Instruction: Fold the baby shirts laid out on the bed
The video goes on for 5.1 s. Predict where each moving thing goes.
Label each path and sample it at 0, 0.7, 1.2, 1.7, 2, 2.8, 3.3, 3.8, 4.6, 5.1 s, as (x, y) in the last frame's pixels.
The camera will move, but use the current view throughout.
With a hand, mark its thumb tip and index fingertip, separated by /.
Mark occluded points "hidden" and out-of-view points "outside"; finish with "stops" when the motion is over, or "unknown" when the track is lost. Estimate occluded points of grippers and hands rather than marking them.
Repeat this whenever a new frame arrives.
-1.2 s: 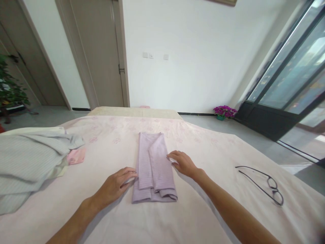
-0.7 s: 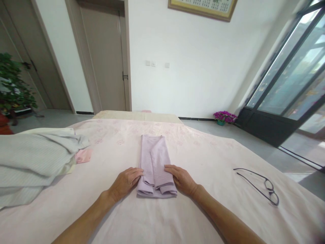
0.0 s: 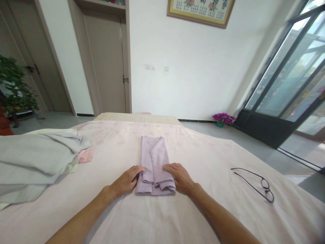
lilac baby shirt: (155, 165) (153, 160) (153, 159) (153, 159) (153, 159) (149, 169) (150, 154) (150, 156) (152, 163) (152, 163)
left hand: (138, 177)/(146, 173) (140, 161)/(136, 169) (139, 161)/(138, 158) (135, 169)/(143, 163) (137, 177)/(145, 163) (134, 187)/(140, 171) (139, 153)/(139, 155) (140, 152)/(136, 150) (130, 169)/(137, 165) (137, 168)/(139, 167)
right hand: (168, 178)/(162, 168) (168, 164)/(165, 165) (166, 158)/(166, 155) (173, 169)/(165, 161) (171, 169)/(166, 161) (167, 173)/(162, 168) (164, 152)/(165, 157) (161, 152)/(163, 152) (176, 168)/(167, 162) (174, 171)/(167, 170)

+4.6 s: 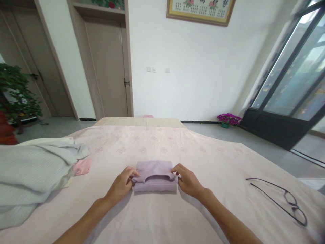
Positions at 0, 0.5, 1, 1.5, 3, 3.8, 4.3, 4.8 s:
lilac baby shirt: (155, 176) (155, 176) (152, 175) (149, 167) hidden (185, 141) (188, 143) (186, 144)
left hand: (130, 183)/(139, 178) (138, 183)/(140, 181) (138, 190)/(144, 183) (137, 175)/(138, 164) (137, 175)/(140, 175) (137, 175)/(141, 175) (136, 175)/(141, 175) (134, 176)/(139, 171)
right hand: (183, 181)/(172, 174) (181, 186)/(173, 184) (158, 193)/(154, 175) (160, 171)/(157, 164) unknown

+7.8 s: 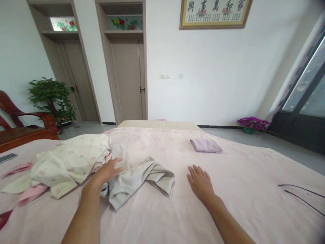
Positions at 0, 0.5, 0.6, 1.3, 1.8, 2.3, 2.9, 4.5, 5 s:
grey striped baby shirt: (133, 179) (134, 180) (134, 179) (143, 174) (144, 174) (155, 179) (157, 174) (172, 188) (176, 194)
left hand: (122, 169)/(122, 161) (122, 177)/(127, 171) (124, 173)/(130, 168) (166, 183)/(169, 180) (160, 180)/(163, 180) (146, 181)/(148, 176) (119, 165)/(121, 165) (136, 136)/(133, 137) (154, 163)/(160, 165)
right hand: (190, 175)/(190, 168) (190, 175)/(190, 168) (190, 175)/(190, 168) (182, 180)/(174, 169) (173, 182)/(166, 181) (187, 174)/(182, 172) (208, 166)/(207, 164) (207, 148)/(206, 150) (207, 159)/(205, 160)

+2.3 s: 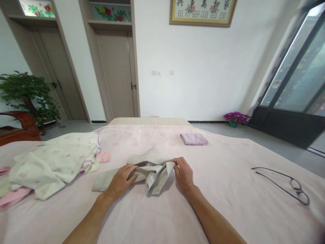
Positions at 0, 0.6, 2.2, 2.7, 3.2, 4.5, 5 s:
grey striped baby shirt: (147, 172) (149, 168) (164, 176) (168, 181) (168, 179) (168, 180) (169, 177)
left hand: (137, 174)/(139, 170) (110, 161)/(111, 161) (126, 132)/(123, 134) (145, 157)/(150, 158) (153, 159)/(152, 152) stops
right hand: (175, 164)/(171, 163) (194, 156)/(193, 155) (193, 140)/(193, 142) (194, 150)/(193, 151) (208, 159)/(205, 158) (222, 158)/(224, 156) (225, 146)/(225, 143)

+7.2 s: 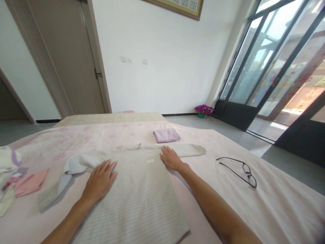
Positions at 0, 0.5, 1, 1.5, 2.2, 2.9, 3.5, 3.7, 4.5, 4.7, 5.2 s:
grey striped baby shirt: (135, 192) (135, 192) (134, 189) (136, 187) (135, 187) (127, 198) stops
left hand: (115, 171)/(116, 163) (115, 171)/(115, 162) (115, 171)/(116, 162) (115, 171)/(116, 162) (115, 171)/(116, 162) (115, 170)/(116, 162) (111, 175)/(114, 166) (107, 185)/(111, 175) (108, 219)/(112, 195) (100, 226)/(105, 201) (96, 230)/(103, 204)
right hand: (163, 154)/(163, 148) (190, 148)/(191, 145) (149, 144)/(148, 143) (148, 145)/(148, 143) (147, 143)/(148, 144) (142, 147)/(144, 140) (150, 162)/(153, 153) (149, 164)/(153, 154) unknown

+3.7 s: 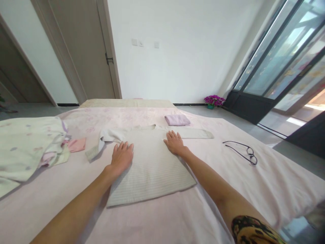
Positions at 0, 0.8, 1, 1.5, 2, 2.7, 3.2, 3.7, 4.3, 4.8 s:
grey striped baby shirt: (150, 164) (150, 164) (150, 164) (150, 164) (150, 164) (144, 162) stops
left hand: (133, 151)/(135, 145) (138, 171)/(138, 158) (133, 174)/(133, 161) (130, 176)/(132, 162) (130, 173)/(132, 165) (90, 149)/(87, 148) (86, 143)/(83, 142) (67, 128)/(65, 122) (122, 142)/(120, 135) (106, 135)/(104, 134)

